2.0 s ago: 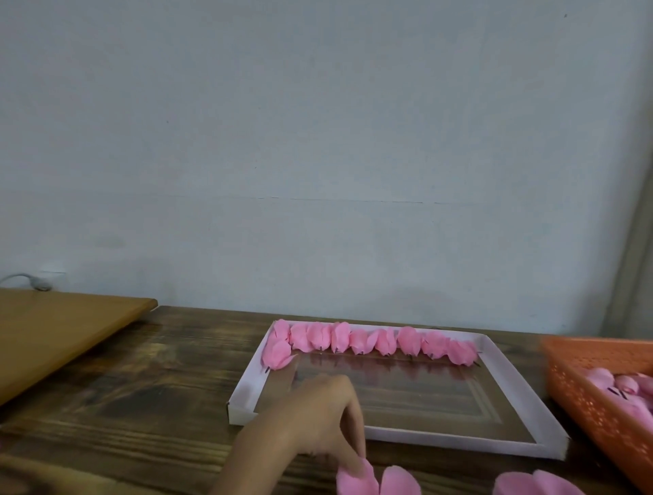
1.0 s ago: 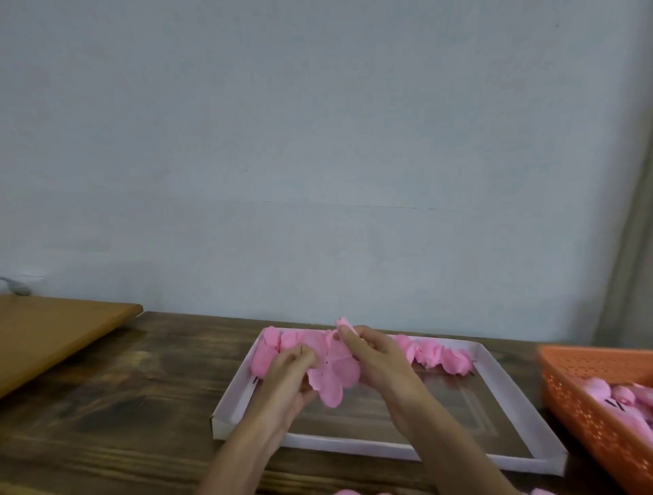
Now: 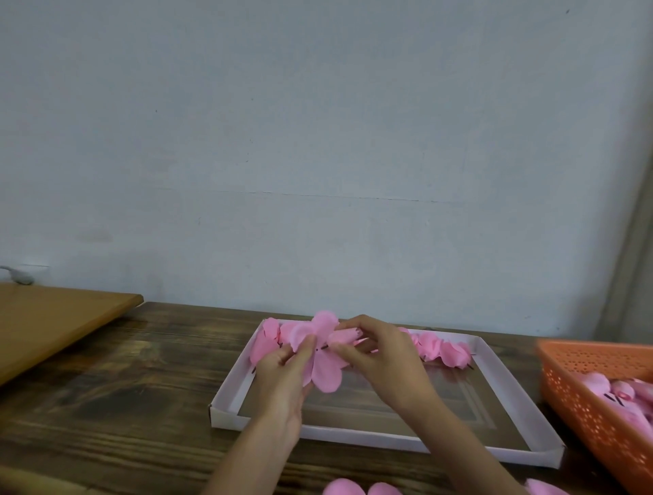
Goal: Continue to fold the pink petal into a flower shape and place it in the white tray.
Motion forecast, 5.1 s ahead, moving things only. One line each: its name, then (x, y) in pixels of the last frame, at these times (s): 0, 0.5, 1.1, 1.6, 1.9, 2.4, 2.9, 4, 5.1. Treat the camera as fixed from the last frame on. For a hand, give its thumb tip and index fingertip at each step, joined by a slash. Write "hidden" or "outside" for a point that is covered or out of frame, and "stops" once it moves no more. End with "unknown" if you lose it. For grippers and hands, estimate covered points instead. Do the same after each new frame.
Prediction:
pink five-lobed petal sheet: (321, 350) (323, 351) (327, 349) (335, 351) (333, 362) (334, 369) (340, 350) (321, 384) (305, 386)
pink flower bud with stem: (345, 336) (343, 339) (347, 328) (349, 321) (343, 327) (342, 332) (359, 316) (329, 353) (300, 360)
left hand: (313, 337)/(315, 337) (315, 332)/(319, 335) (327, 330)/(340, 331) (337, 328)/(339, 330) (323, 328)/(328, 328) (323, 320)/(333, 327) (319, 328)/(320, 317) (304, 323)/(327, 325) (279, 328)/(320, 343)
right hand: (333, 346)/(333, 333) (332, 348)/(332, 340) (338, 337)/(337, 330) (333, 330)/(354, 317) (326, 339)/(340, 332) (319, 346)/(338, 337) (334, 323)/(352, 326) (298, 367)/(314, 355) (302, 397)/(301, 386)

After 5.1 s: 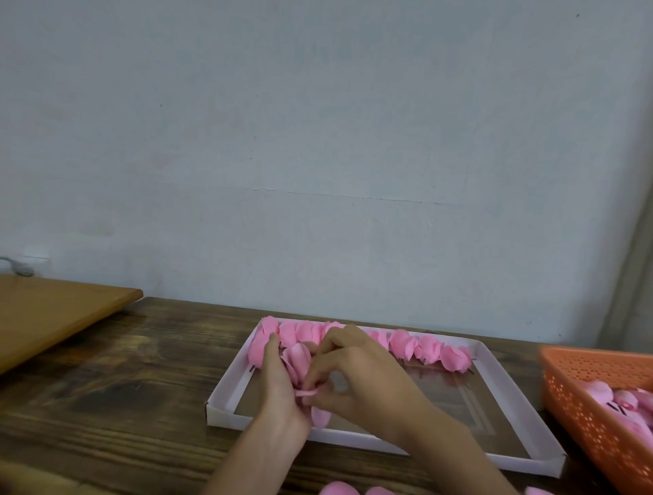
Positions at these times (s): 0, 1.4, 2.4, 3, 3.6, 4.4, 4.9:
pink five-lobed petal sheet: (303, 386) (306, 359) (292, 353) (303, 349) (296, 345) (321, 360) (299, 362)
pink flower bud with stem: (299, 359) (297, 344) hidden hidden (295, 341) (320, 358) hidden
left hand: (278, 326)/(319, 343) (290, 315)/(312, 319) (276, 311)/(304, 315) (309, 312)/(328, 324) (351, 353)/(329, 336) (355, 364)/(365, 366) (321, 331)/(306, 347)
right hand: (300, 397)/(299, 386) (310, 362)/(322, 361) (300, 371)/(297, 368) (304, 352)/(308, 357) (353, 329)/(329, 328) (326, 366)/(321, 358) (315, 358)/(322, 336)

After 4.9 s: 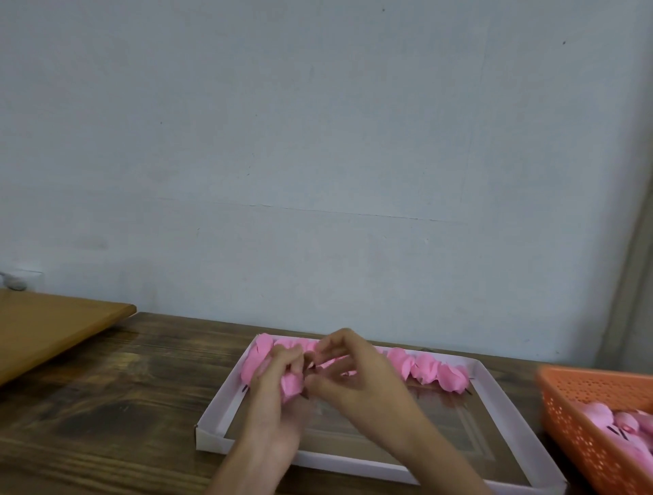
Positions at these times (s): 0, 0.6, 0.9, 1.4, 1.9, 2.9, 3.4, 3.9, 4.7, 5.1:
pink five-lobed petal sheet: (292, 384) (294, 389) (289, 390) (292, 390) (292, 390) (276, 359) (266, 367) (264, 369) hidden hidden
left hand: (314, 351)/(299, 368) (301, 335)/(307, 376) (297, 337)/(297, 389) (307, 331)/(304, 373) (310, 334)/(302, 364) (301, 348)/(297, 348) (297, 348)/(290, 353) (298, 350)/(288, 355) (293, 348)/(282, 364) (292, 348)/(282, 362)
right hand: (308, 380)/(315, 357) (293, 375)/(282, 384) (289, 381)/(286, 400) (296, 372)/(285, 396) (297, 378)/(284, 406) (341, 398)/(349, 410) outside outside (329, 490)/(316, 487) (314, 481)/(314, 471)

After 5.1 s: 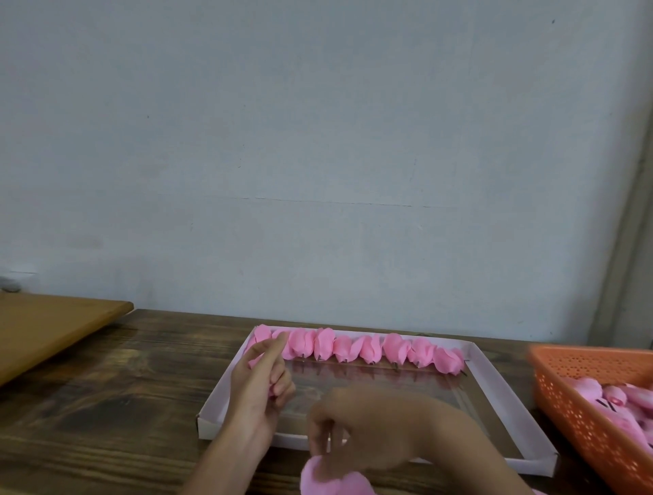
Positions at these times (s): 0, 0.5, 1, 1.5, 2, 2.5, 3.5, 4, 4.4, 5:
pink five-lobed petal sheet: hidden hidden (290, 369) (284, 365) (269, 355) (285, 356) (284, 353) (292, 356) (290, 353) (296, 361)
pink flower bud with stem: hidden hidden (289, 366) (284, 364) hidden hidden hidden (291, 355) stops
pink five-lobed petal sheet: (335, 482) (324, 402) (340, 369) (340, 369) (334, 386) (318, 389) (316, 379) (317, 385) (315, 390) (302, 389)
left hand: (289, 337)/(279, 351) (327, 349)/(320, 361) (341, 375)/(327, 355) (326, 362)/(325, 364) (280, 321)/(285, 335) (299, 323)/(307, 336) (297, 320)/(306, 333) (316, 326)/(322, 336) (315, 326)/(317, 301) (258, 317)/(288, 302)
right hand: (314, 462)/(314, 453) (339, 357)/(332, 367) (331, 347)/(341, 344) (336, 351)/(331, 353) (338, 365)/(338, 380) (323, 367)/(316, 388) (317, 362)/(303, 378) (318, 355)/(302, 374) (312, 336)/(308, 382) (296, 369)/(284, 363)

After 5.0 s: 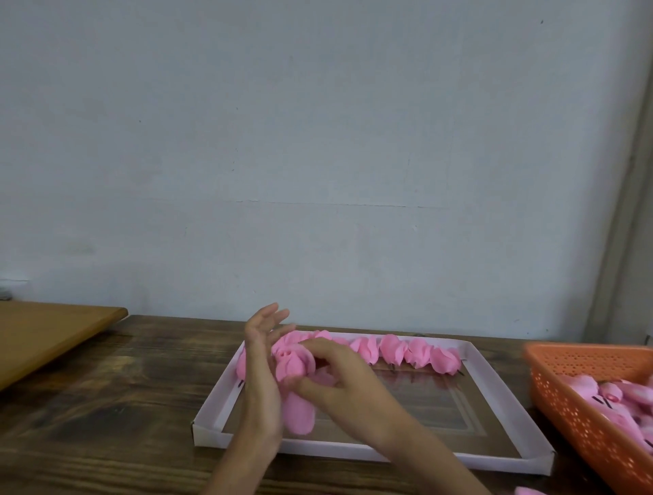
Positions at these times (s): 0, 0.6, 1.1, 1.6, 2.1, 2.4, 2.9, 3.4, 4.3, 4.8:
pink five-lobed petal sheet: (291, 364) (330, 333) (319, 350) (322, 344) (340, 329) (326, 346) (325, 346) (350, 321) (327, 351) hidden
pink flower bud with stem: (287, 357) (328, 325) (316, 341) (318, 336) hidden hidden hidden hidden hidden hidden
pink five-lobed petal sheet: (297, 393) (326, 368) (320, 380) (323, 374) (331, 358) (323, 372) (319, 373) (335, 345) (321, 369) (310, 391)
left hand: (252, 322)/(282, 306) (307, 351)/(304, 337) (307, 344)/(290, 326) (294, 328)/(301, 320) (318, 365)/(327, 357) (305, 343)/(305, 338) (301, 334)/(306, 335) (323, 366)/(323, 350) (288, 329)/(316, 344) (280, 333)/(317, 350)
right hand: (291, 373)/(279, 367) (323, 344)/(313, 338) (314, 368)/(319, 351) (317, 360)/(326, 341) (331, 341)/(330, 325) (318, 357)/(315, 341) (317, 360)/(321, 339) (341, 334)/(341, 323) (319, 364)/(317, 350) (307, 383)/(304, 356)

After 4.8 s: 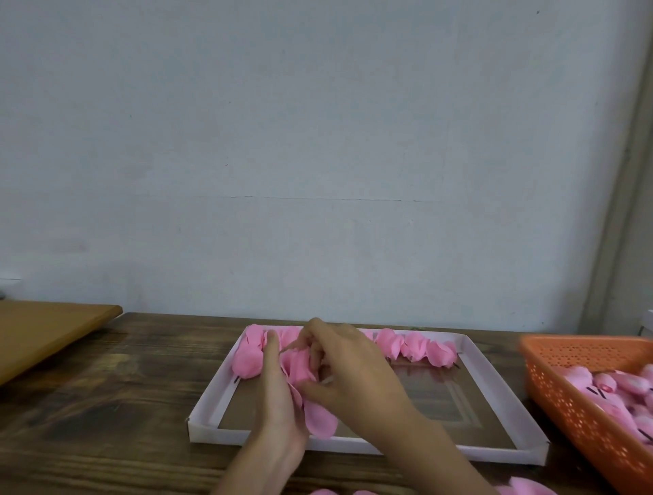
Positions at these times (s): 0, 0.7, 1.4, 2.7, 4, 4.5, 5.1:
pink five-lobed petal sheet: (305, 386) (277, 380) (265, 365) (256, 366) (260, 367) (256, 368) (277, 360)
left hand: (275, 329)/(312, 345) (256, 321)/(293, 346) (225, 333)/(278, 341) (226, 330)/(280, 348) (233, 327)/(290, 342) (224, 333)/(283, 348) (283, 337)/(304, 319)
right hand: (302, 378)/(299, 351) (284, 406)/(303, 390) (271, 395)/(283, 387) (267, 393)/(266, 366) (273, 367)/(279, 372) (266, 386)/(264, 365) (286, 361)/(286, 362)

